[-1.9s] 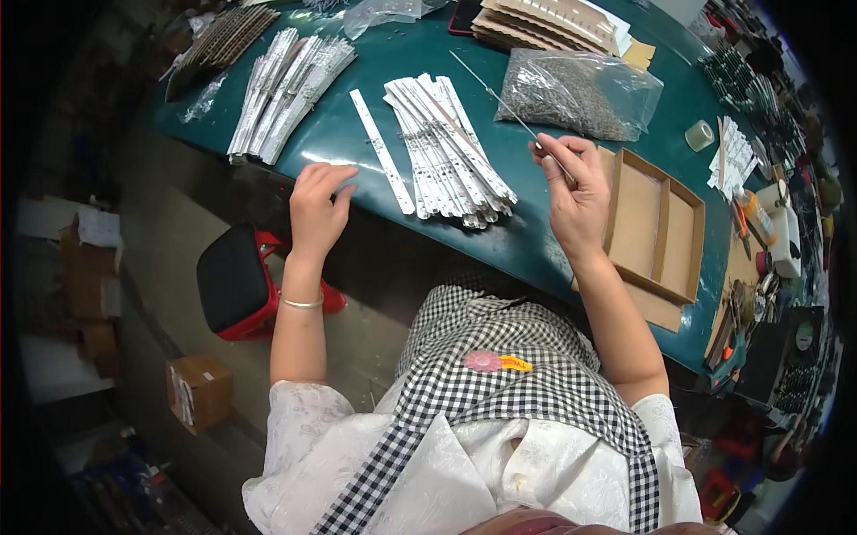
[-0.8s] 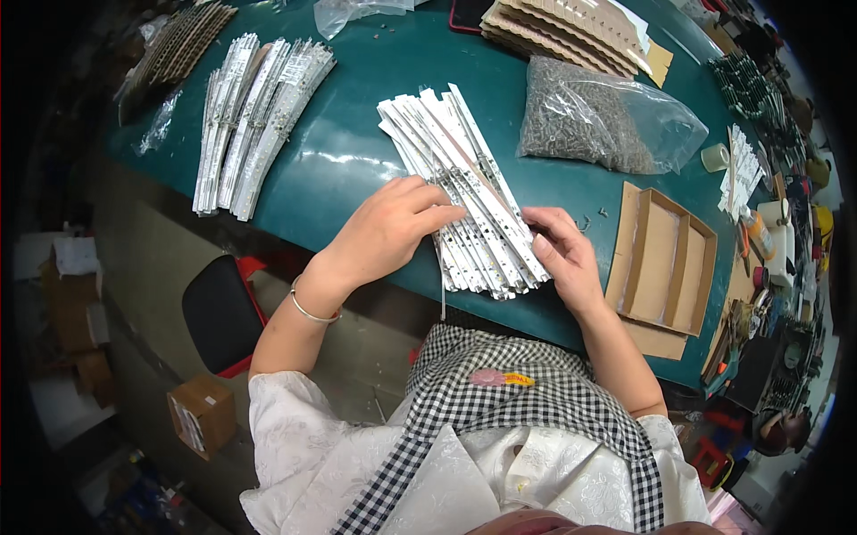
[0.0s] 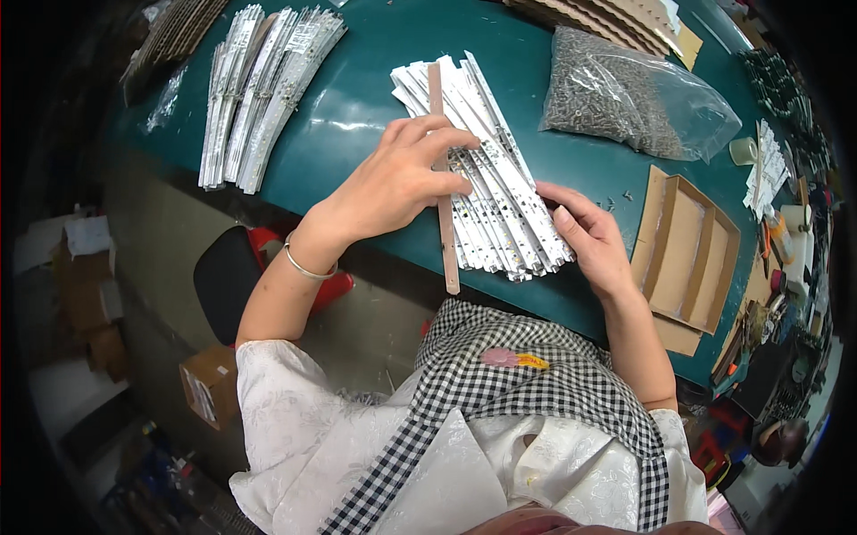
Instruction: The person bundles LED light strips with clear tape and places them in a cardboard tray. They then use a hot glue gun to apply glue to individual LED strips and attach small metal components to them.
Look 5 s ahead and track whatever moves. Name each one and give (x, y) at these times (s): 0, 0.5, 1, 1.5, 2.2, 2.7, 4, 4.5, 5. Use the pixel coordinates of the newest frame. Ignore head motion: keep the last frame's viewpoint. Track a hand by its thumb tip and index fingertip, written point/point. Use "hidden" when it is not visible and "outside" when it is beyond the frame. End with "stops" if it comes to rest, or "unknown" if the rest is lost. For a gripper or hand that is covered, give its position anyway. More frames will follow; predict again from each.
bundle of white LED strips: (485, 170) (485, 170) (481, 170) (477, 174) (463, 230) (507, 280) (511, 135) (516, 147) (478, 136)
single white LED strip: (443, 181) (461, 178) hidden hidden hidden hidden hidden hidden hidden
left hand: (440, 195)/(460, 188) (453, 183)/(467, 181) (427, 200)/(509, 134) (440, 205)/(522, 175) (471, 274)/(505, 174) (543, 308)/(526, 230) (558, 261)/(459, 110) (534, 306)/(458, 69) (554, 249)/(488, 91)
right hand: (553, 210)/(538, 191) (552, 209)/(538, 190) (542, 206)/(531, 183) (547, 232)/(534, 205) (531, 352)/(514, 316) (531, 358)/(503, 301) (498, 249)/(512, 146) (470, 259)/(500, 118) (456, 219)/(490, 105)

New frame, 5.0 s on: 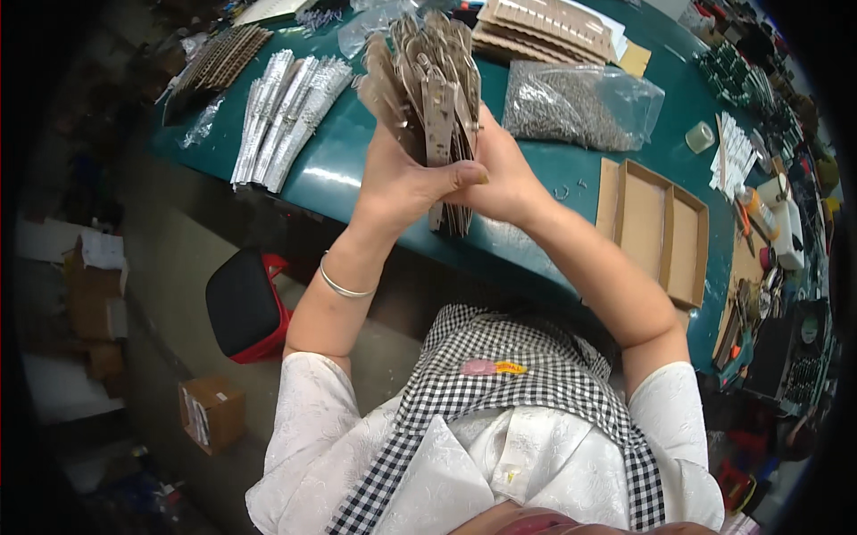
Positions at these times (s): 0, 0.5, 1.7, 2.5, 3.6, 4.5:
bundle of white LED strips: (435, 127) (437, 121) (566, 240) (571, 231) (590, 189) (583, 135)
left hand: (486, 180)/(436, 93) (476, 208)/(429, 88) (518, 363)/(573, 321) (548, 363)/(569, 331) (589, 311)/(582, 303) (584, 270)/(576, 254)
right hand: (420, 181)/(440, 104) (417, 167)/(429, 106) (598, 258)/(532, 189) (566, 308)/(532, 258) (552, 257)/(549, 225) (689, 128)/(706, 127)

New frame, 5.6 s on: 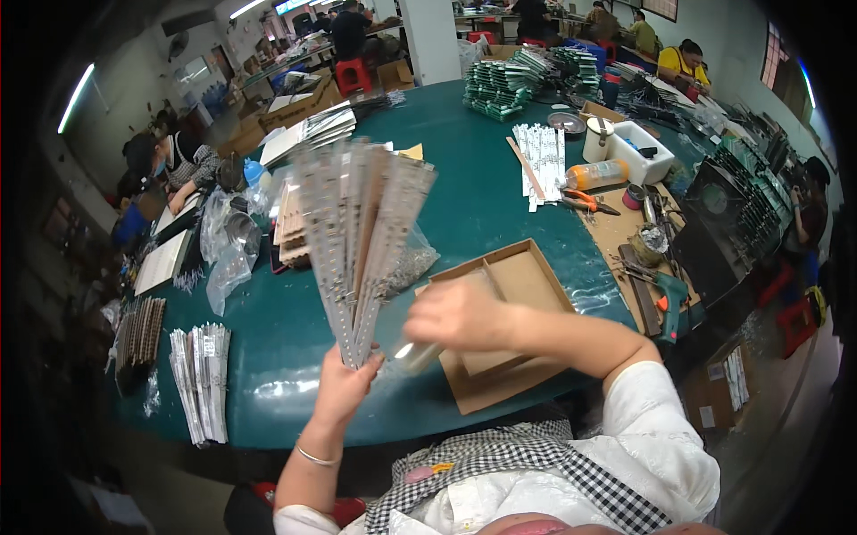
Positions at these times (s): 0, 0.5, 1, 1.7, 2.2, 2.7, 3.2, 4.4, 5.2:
bundle of white LED strips: (359, 254) (463, 337) (452, 374) (410, 331) (430, 341) (419, 356) (416, 367) (379, 327) (375, 326)
roll of clear tape: (416, 353) (399, 429) (406, 335) (415, 491) (395, 415) (393, 438) (397, 420) (372, 438) (401, 421)
left hand: (378, 355)/(372, 345) (371, 385)/(369, 377) (381, 388)/(381, 379) (359, 394)/(350, 383) (343, 393)/(341, 379) (346, 393)/(344, 381) (351, 394)/(347, 375) (391, 417)/(373, 390) (396, 423)/(388, 404)
right hand: (423, 333)/(424, 328) (393, 393)/(388, 381) (398, 299)/(404, 302) (390, 421)/(389, 420) (351, 366)/(358, 361) (372, 392)/(373, 385) (357, 361)/(363, 353) (388, 445)/(373, 413) (430, 429)/(404, 398)

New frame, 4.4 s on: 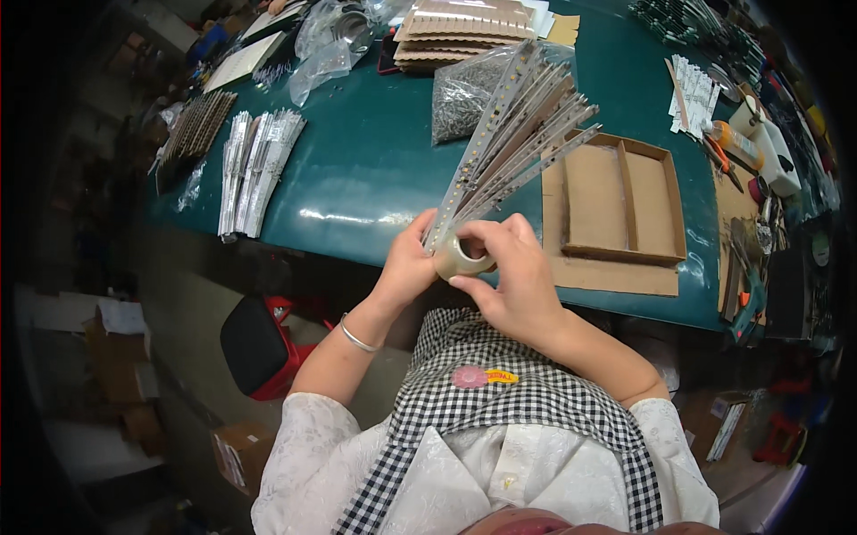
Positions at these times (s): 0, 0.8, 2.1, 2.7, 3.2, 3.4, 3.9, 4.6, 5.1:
bundle of white LED strips: (498, 147) (500, 140) (581, 265) (609, 284) (601, 160) (589, 159) (608, 159) (566, 91) (541, 119)
roll of clear tape: (463, 255) (509, 251) (498, 197) (510, 198) (512, 84) (518, 85) (485, 174) (548, 203) (550, 211)
left hand: (467, 252)/(457, 215) (478, 258)/(473, 235) (487, 259)/(483, 237) (509, 259)/(517, 237) (491, 159)/(499, 136) (492, 159)/(496, 136) (504, 161)/(484, 126) (521, 187)/(514, 166) (521, 232)/(523, 218)
right hand: (458, 281)/(465, 230) (520, 279)/(508, 228) (532, 191)/(497, 185) (501, 193)/(499, 178) (520, 102)/(524, 57) (521, 103)/(539, 64) (507, 213)/(503, 184) (534, 227)/(564, 166) (528, 219)/(532, 172)

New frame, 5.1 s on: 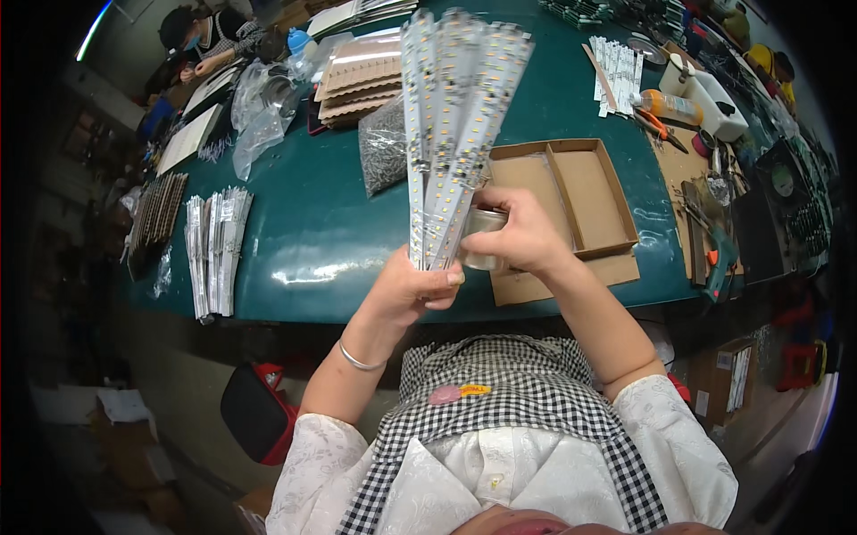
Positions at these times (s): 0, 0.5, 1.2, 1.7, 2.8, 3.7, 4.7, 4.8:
bundle of white LED strips: (451, 154) (407, 163) (441, 164) (302, 241) (335, 234) (348, 286) stops
roll of clear tape: (483, 238) (455, 235) hidden hidden (428, 296) (445, 338) (425, 327) (423, 335)
left hand: (454, 269)/(458, 252) (464, 293)/(436, 213) (455, 271)/(443, 240) (409, 331)/(387, 277) (308, 303)/(301, 255) (435, 327)/(426, 319) (331, 223)/(329, 231) (329, 196)/(325, 202)
right hand: (462, 252)/(459, 205) (444, 273)/(435, 230) (462, 256)/(465, 252) (387, 179)/(394, 181) (414, 282)/(422, 276) (427, 314)/(428, 304) (433, 380)/(425, 319) (431, 378)/(426, 330)

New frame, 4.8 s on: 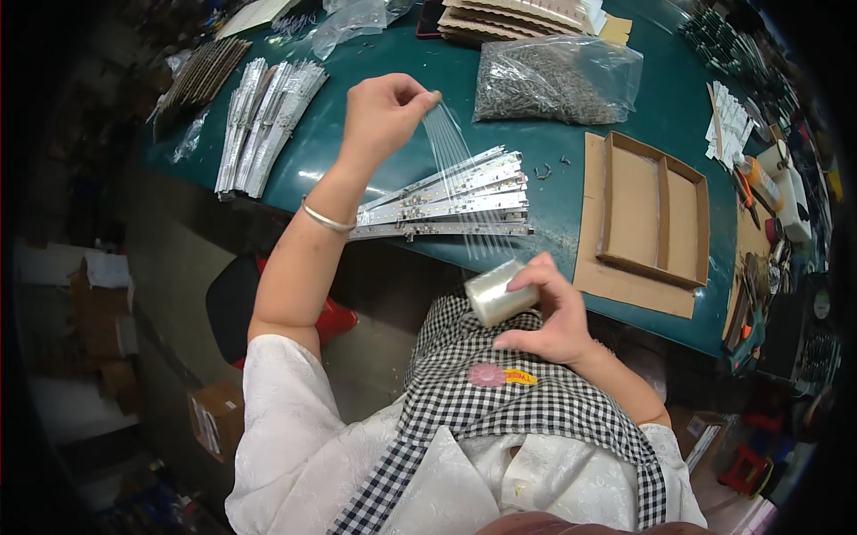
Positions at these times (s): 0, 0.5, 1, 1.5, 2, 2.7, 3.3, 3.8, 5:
bundle of white LED strips: (433, 205) (446, 208) (434, 207) (457, 191) (550, 233) (520, 217) (516, 190) (531, 166) (546, 216)
roll of clear tape: (501, 293) (494, 278) (489, 275) (531, 275) (568, 232) (631, 152) (611, 205) (573, 259) hidden
left hand: (441, 101)/(431, 107) (475, 156)/(470, 151) (458, 245)/(481, 156) (469, 231)/(479, 134) (541, 287)/(567, 171) (537, 229)/(580, 192) (550, 195)/(551, 157) (557, 183)/(553, 95) (548, 248)/(619, 180)
right hand: (492, 342)/(507, 288) (489, 271)/(495, 245) (484, 264)/(488, 241) (516, 288)/(533, 256) (561, 248)/(577, 182) (650, 195)/(638, 129) (592, 267)/(627, 191) (539, 296)/(584, 262) (606, 256)/(598, 190)

